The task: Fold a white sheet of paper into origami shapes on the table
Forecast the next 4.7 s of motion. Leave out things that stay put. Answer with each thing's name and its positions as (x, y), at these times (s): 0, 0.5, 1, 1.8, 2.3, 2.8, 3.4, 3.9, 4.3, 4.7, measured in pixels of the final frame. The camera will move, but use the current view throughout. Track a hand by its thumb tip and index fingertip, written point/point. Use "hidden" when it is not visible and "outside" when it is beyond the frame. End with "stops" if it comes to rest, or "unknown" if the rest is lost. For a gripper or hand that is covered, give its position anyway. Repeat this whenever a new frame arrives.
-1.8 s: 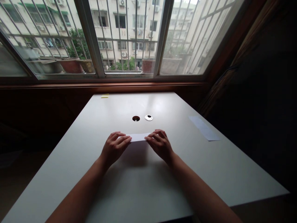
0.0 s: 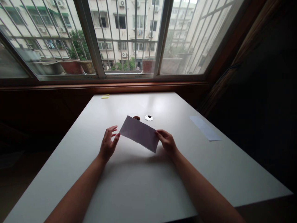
creased white square sheet of paper: (139, 133) (139, 143) (138, 145) (135, 138) (135, 142) (135, 150) (131, 150) (137, 139) (137, 129) (136, 129)
left hand: (119, 135)/(118, 127) (122, 139)/(118, 126) (124, 139)/(123, 129) (121, 134)/(120, 126) (117, 132)/(122, 129) (129, 142)/(128, 147) (127, 139)/(125, 145) (128, 142)/(129, 141) (121, 136)/(121, 135) (121, 135)/(122, 134)
right hand: (156, 133)/(155, 133) (152, 136)/(150, 134) (152, 134)/(151, 128) (151, 137)/(152, 124) (153, 133)/(153, 124) (151, 136)/(149, 128) (150, 136)/(149, 128) (155, 131)/(154, 128) (155, 131)/(156, 130) (152, 133)/(155, 125)

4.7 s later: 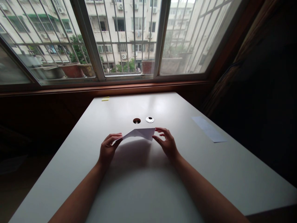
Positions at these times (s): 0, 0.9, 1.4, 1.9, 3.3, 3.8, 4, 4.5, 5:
creased white square sheet of paper: (137, 133) (136, 140) (135, 142) (135, 140) (135, 141) (137, 140) (138, 139) (141, 137) (147, 134)
left hand: (122, 140)/(123, 139) (128, 149)/(133, 147) (131, 151)/(136, 150) (131, 150)/(135, 150) (130, 150)/(135, 149) (127, 147)/(131, 147) (126, 146)/(129, 145) (123, 143)/(126, 142) (114, 138)/(115, 136)
right hand: (155, 136)/(157, 128) (145, 147)/(141, 146) (140, 150)/(137, 149) (141, 150)/(139, 150) (142, 148)/(139, 147) (150, 142)/(146, 140) (152, 141)/(148, 139) (160, 134)/(157, 133) (168, 131)/(167, 131)

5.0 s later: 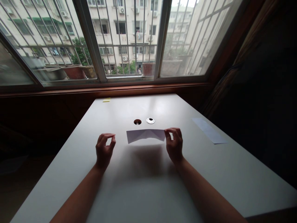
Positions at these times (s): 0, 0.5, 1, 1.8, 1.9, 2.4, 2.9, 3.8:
creased white square sheet of paper: (146, 135) (142, 133) (136, 134) (135, 140) (134, 140) stops
left hand: (114, 138)/(115, 136) (118, 139)/(118, 135) (119, 140)/(118, 134) (124, 144)/(128, 142) (126, 146)/(130, 145) (129, 149)/(134, 148) (131, 151)/(136, 150) (127, 148)/(132, 146)
right hand: (167, 132)/(166, 132) (162, 134)/(160, 134) (153, 139)/(151, 138) (147, 145)/(143, 142) (146, 145)/(142, 143) (141, 149)/(137, 148) (140, 151)/(135, 150) (145, 146)/(141, 145)

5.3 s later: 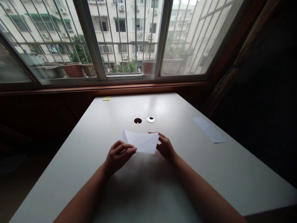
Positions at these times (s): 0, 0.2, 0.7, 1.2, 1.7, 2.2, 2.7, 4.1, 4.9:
creased white square sheet of paper: (140, 142) (142, 143) (142, 144) (142, 145) (142, 144) (144, 146) (141, 154) (141, 133) (139, 143)
left hand: (132, 152)/(137, 149) (132, 152)/(137, 150) (133, 155)/(138, 153) (133, 155)/(138, 153) (133, 154)/(138, 153) (135, 156)/(140, 153) (133, 152)/(130, 135) (120, 139)/(119, 139) (124, 140)/(123, 135)
right hand: (152, 141)/(149, 136) (152, 141)/(150, 134) (152, 141)/(150, 139) (152, 141)/(150, 137) (151, 145)/(149, 135) (150, 146)/(149, 131) (148, 151)/(142, 137) (157, 138)/(158, 140) (156, 135)/(159, 127)

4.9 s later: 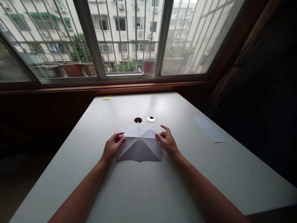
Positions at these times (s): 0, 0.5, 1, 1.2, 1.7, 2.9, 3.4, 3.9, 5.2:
creased white square sheet of paper: (140, 141) (139, 145) (139, 150) (139, 150) (140, 152) (139, 148) stops
left hand: (125, 139)/(124, 134) (129, 143)/(127, 137) (136, 157)/(135, 139) (136, 156)/(135, 139) (133, 152)/(136, 145) (134, 147)/(136, 148) stops
right hand: (157, 134)/(160, 126) (146, 152)/(143, 138) (144, 158)/(141, 140) (145, 159)/(142, 139) (146, 156)/(143, 142) (145, 147)/(143, 148) (143, 148)/(141, 149) (149, 145)/(147, 146) (144, 147)/(142, 148)

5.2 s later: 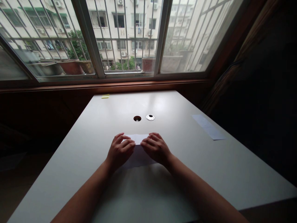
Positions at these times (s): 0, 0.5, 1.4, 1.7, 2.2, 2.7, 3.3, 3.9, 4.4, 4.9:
creased white square sheet of paper: (138, 146) (145, 143) (139, 148) (139, 147) (141, 145) (140, 144) (139, 144) (137, 143) (137, 146) (141, 145)
left hand: (133, 146)/(137, 145) (125, 139)/(127, 139) (133, 149)/(136, 142) (133, 150)/(137, 143) (134, 151)/(138, 145) (130, 145)/(132, 137) (126, 142)/(128, 134) (125, 141)/(124, 137) (128, 143)/(130, 139) (130, 145)/(131, 140)
right hand: (144, 145)/(141, 146) (157, 136)/(154, 137) (145, 148)/(142, 143) (146, 147)/(143, 140) (147, 145)/(144, 138) (151, 141)/(150, 132) (153, 139)/(153, 132) (150, 141)/(148, 136) (148, 148)/(145, 141) (152, 141)/(147, 138)

